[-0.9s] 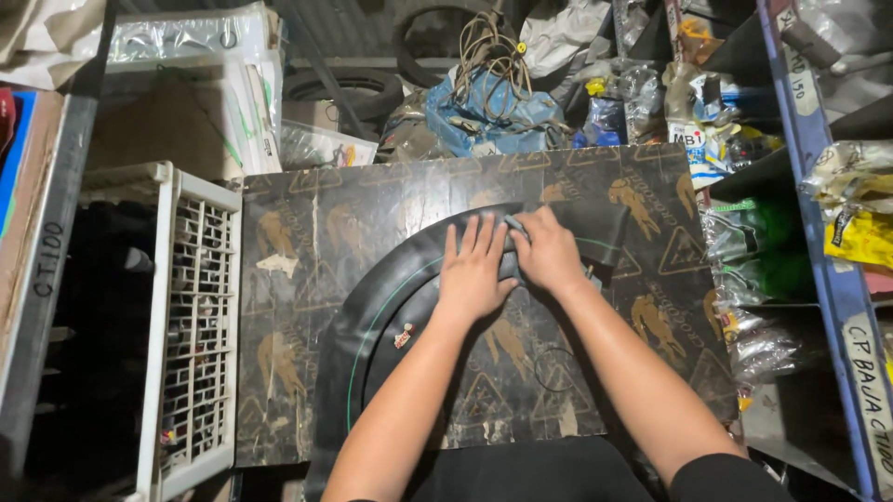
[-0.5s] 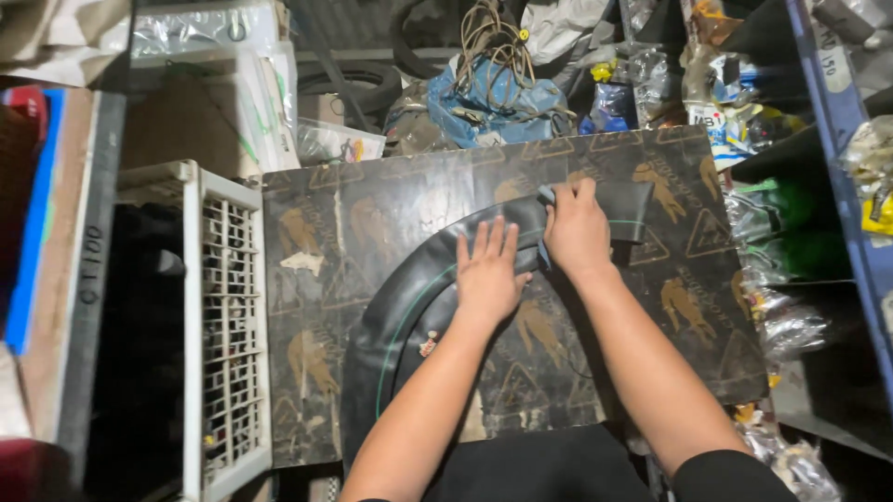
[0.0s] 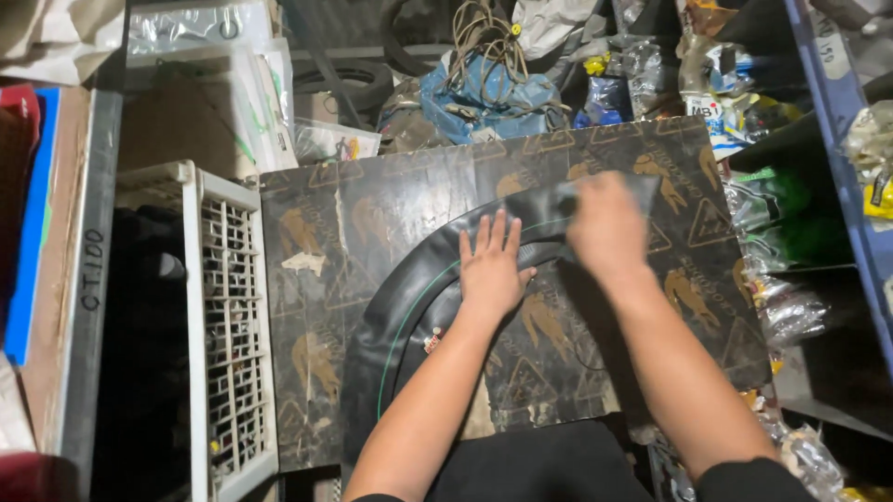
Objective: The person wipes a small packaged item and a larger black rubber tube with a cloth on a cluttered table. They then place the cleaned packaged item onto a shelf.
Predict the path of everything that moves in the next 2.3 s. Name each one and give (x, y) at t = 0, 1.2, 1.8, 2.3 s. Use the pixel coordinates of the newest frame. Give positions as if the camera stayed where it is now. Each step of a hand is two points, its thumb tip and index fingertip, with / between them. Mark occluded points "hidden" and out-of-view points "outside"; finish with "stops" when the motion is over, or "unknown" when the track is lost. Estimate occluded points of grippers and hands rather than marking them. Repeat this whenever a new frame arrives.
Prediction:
small blue-grey cloth: (572, 212) (538, 240) (601, 224) (564, 238)
right hand: (584, 215)/(580, 196) (547, 221)/(548, 209) (604, 202)/(609, 190) (571, 214)/(573, 206)

